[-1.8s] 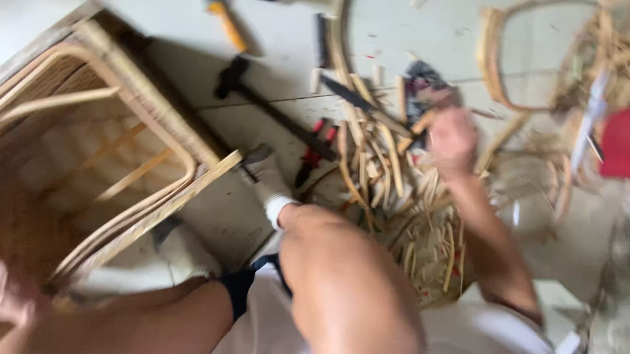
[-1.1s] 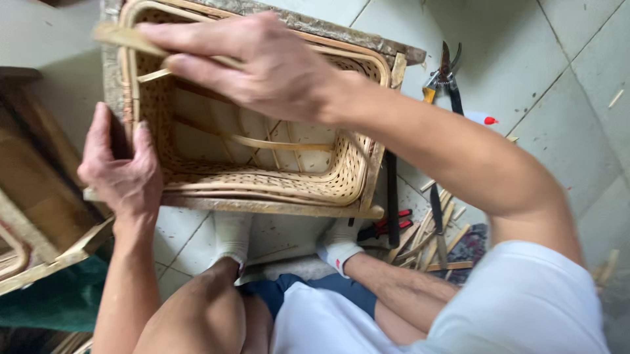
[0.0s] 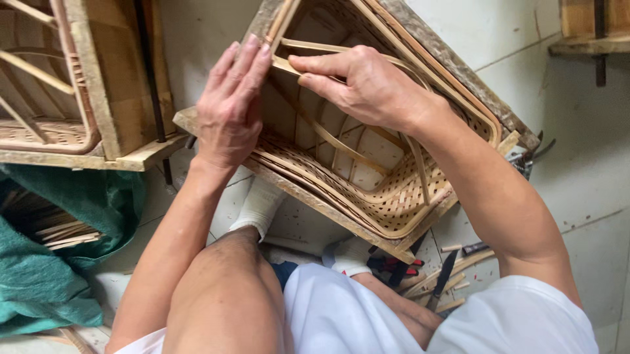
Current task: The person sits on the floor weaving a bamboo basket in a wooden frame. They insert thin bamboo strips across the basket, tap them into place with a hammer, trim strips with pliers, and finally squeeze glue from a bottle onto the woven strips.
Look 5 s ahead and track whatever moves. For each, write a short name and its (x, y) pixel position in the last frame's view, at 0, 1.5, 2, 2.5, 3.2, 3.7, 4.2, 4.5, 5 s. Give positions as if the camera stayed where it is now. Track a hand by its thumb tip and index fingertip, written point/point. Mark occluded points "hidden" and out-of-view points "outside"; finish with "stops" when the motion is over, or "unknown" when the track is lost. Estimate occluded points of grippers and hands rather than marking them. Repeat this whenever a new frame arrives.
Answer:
woven basket in wooden frame: (349, 123) (329, 120) (329, 120) (338, 115) (351, 109) (350, 104) (346, 116) (347, 114) (341, 132)
long thin bamboo strip: (379, 103) (363, 121) stops
long thin bamboo strip: hidden hidden hidden hidden hidden outside (557, 305) (442, 150) (342, 111)
bamboo strip offcut: hidden (367, 303) (385, 289) hidden hidden hidden hidden hidden hidden
right hand: (306, 85)/(293, 61) (390, 288)/(386, 295) (369, 294)/(378, 294) (351, 280)/(353, 277) outside/(364, 353) outside (537, 346)/(542, 336) (403, 152)/(390, 137) (296, 103)/(288, 65)

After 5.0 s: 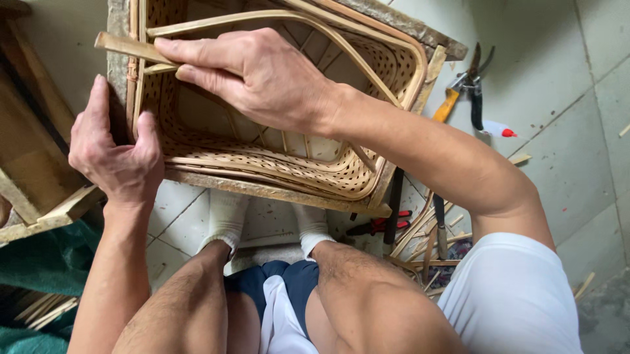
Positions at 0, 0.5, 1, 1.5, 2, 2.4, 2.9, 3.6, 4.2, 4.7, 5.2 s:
woven basket in wooden frame: (276, 103) (298, 85) (299, 88) (302, 88) (233, 74) (223, 68) (293, 77) (292, 77) (293, 76) (263, 84) (262, 84)
dark ball-peen hammer: (395, 202) (395, 202) (395, 202) (395, 202) (395, 202) (403, 181) (459, 160) (136, 44) (403, 162) (417, 232) (373, 227)
long thin bamboo strip: (261, 79) (263, 91) (256, 108) (249, 87) (281, 91) stops
left hand: (140, 123)/(102, 83) (151, 104)/(119, 69) (152, 106)/(149, 79) (145, 100)/(116, 67) (116, 118)/(88, 104) (104, 114)/(79, 106) (172, 101)/(74, 45) (178, 96)/(91, 43) (170, 115)/(115, 72) (262, 198)/(267, 155) (258, 198)/(258, 171)
right hand: (192, 82)/(165, 43) (198, 97)/(175, 75) (196, 96)/(180, 79) (212, 88)/(185, 71) (478, 162)/(493, 145) (393, 186)/(408, 176) (453, 163)/(448, 156) (198, 66)/(189, 28) (404, 173)/(405, 156) (403, 243)/(400, 242) (368, 239)/(378, 219)

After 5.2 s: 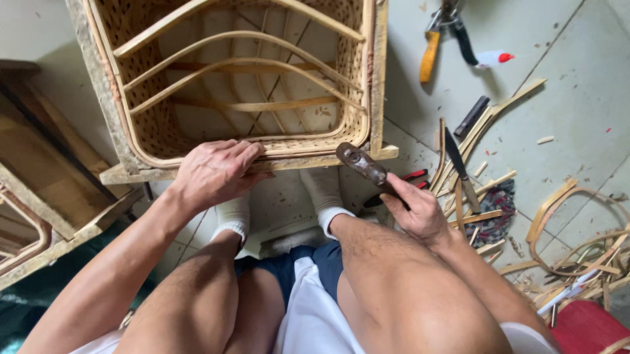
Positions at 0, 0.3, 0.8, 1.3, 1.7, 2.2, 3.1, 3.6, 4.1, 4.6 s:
woven basket in wooden frame: (241, 71) (238, 74) (221, 78) (235, 76) (253, 74) (254, 70) (235, 70) (229, 86) (231, 86) (237, 89)
dark ball-peen hammer: (379, 179) (384, 177) (406, 170) (444, 102) outside outside (478, 89) (392, 157) (402, 169) (402, 169)
short thin bamboo strip: hidden hidden hidden hidden hidden hidden hidden (436, 165) (435, 140) (409, 85)
left hand: (262, 179)/(256, 152) (287, 172)/(290, 132) (291, 177)/(295, 149) outside outside outside (287, 5)/outside (251, 185)/(255, 136) (282, 181)/(280, 147) (301, 185)/(302, 157)
right hand: (383, 198)/(387, 174) (391, 196)/(397, 175) (403, 191)/(407, 173) (440, 128)/(434, 133) (396, 38)/(387, 31) outside (460, 123)/(466, 98) (377, 168)/(391, 151) (434, 118)/(438, 119) (417, 36)/outside

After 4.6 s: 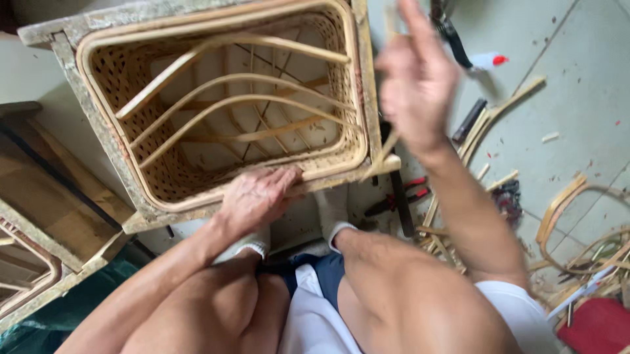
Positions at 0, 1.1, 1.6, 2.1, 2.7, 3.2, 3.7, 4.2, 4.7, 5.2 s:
woven basket in wooden frame: (226, 108) (228, 104) (234, 113) (238, 119) (232, 117) (244, 108) (239, 107) (245, 106) (246, 106) (240, 109)
short thin bamboo strip: (394, 98) (332, 82) (341, 81) (363, 97) stops
short thin bamboo strip: hidden hidden hidden hidden hidden hidden hidden hidden (427, 208) (467, 156)
flat pale bamboo strip: hidden hidden hidden hidden hidden (478, 238) (518, 220) (499, 208) (478, 215) hidden
left hand: (296, 199)/(296, 171) (285, 101)/(283, 73) unknown
right hand: (398, 48)/(408, 5) (309, 36)/(308, 5) (309, 39)/(306, 16) (408, 63)/(406, 61) (490, 165)/(497, 164) (493, 201)/(500, 211) (530, 203)/(530, 202) (499, 175)/(512, 175) (426, 209)/(430, 203) (472, 129)/(479, 104)

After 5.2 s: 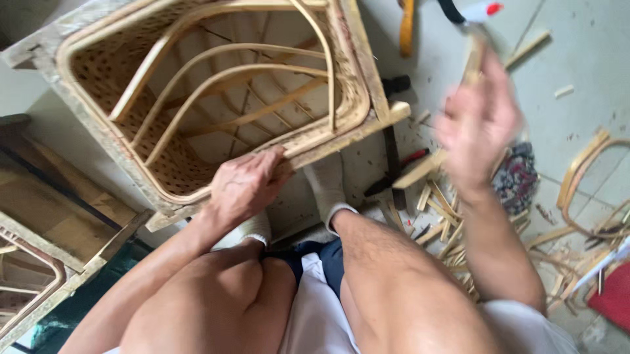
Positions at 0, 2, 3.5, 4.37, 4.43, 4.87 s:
woven basket in wooden frame: (222, 93) (245, 97) (223, 89) (240, 85) (239, 84) (235, 81)
short thin bamboo strip: (463, 113) (273, 46) stops
short thin bamboo strip: hidden hidden (459, 207) (252, 80) (252, 76) (252, 85)
left hand: (286, 178)/(282, 148) (210, 89)/(206, 62) (253, 194)/(245, 164) (258, 195)/(253, 166) (260, 196)/(254, 165) (166, 23)/outside
right hand: (466, 83)/(472, 53) (408, 117)/(416, 90) (450, 217)/(458, 209) (223, 25)/outside (220, 23)/outside (201, 31)/(196, 0)

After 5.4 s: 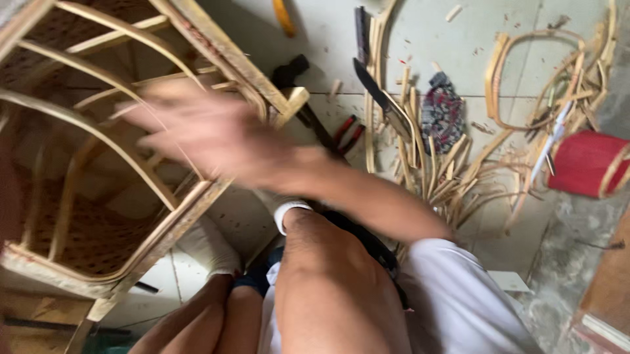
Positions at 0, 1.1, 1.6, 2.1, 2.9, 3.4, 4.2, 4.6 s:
woven basket in wooden frame: hidden (113, 127) (131, 115) (100, 126) (100, 126) (97, 134) (108, 121) (73, 130)
dark ball-peen hammer: (310, 113) (310, 113) (310, 113) (310, 113) (310, 113) (308, 93) (186, 226) (136, 238)
short thin bamboo strip: hidden (406, 59) (64, 144) (86, 137) (56, 159) stops
right hand: (168, 129)/(148, 115) (391, 43)/(392, 26) outside (9, 119)/outside (148, 80)/(132, 79) (301, 96)/(306, 77) (227, 214)/(195, 196) (193, 233)/(157, 216)

